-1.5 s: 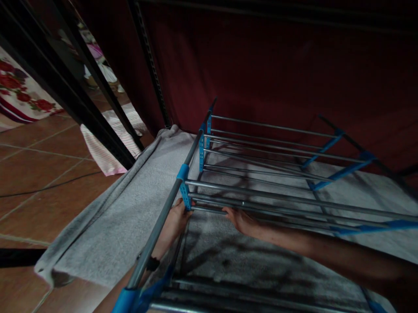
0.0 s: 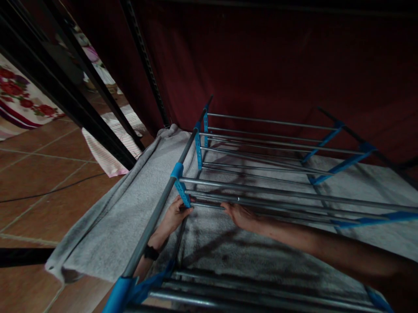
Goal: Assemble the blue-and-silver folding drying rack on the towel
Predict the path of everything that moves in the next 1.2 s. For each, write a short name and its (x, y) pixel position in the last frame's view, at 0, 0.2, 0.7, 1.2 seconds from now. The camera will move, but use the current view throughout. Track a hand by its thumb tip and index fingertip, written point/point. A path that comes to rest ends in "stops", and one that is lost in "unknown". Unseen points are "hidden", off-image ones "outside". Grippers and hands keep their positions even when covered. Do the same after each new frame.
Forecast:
right hand: (225, 215)/(223, 214) (224, 215)/(222, 216) (223, 215)/(220, 213) (223, 221)/(210, 215)

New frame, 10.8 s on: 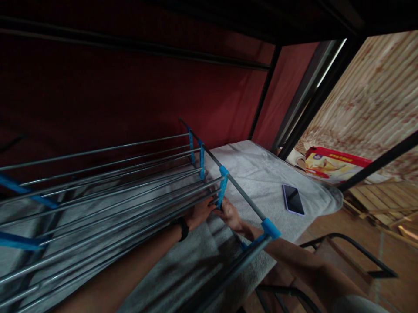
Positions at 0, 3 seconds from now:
blue-and-silver drying rack: (140, 214) (145, 227)
silver metal rod: (137, 241) (153, 251)
left hand: (214, 205)/(216, 207) outside

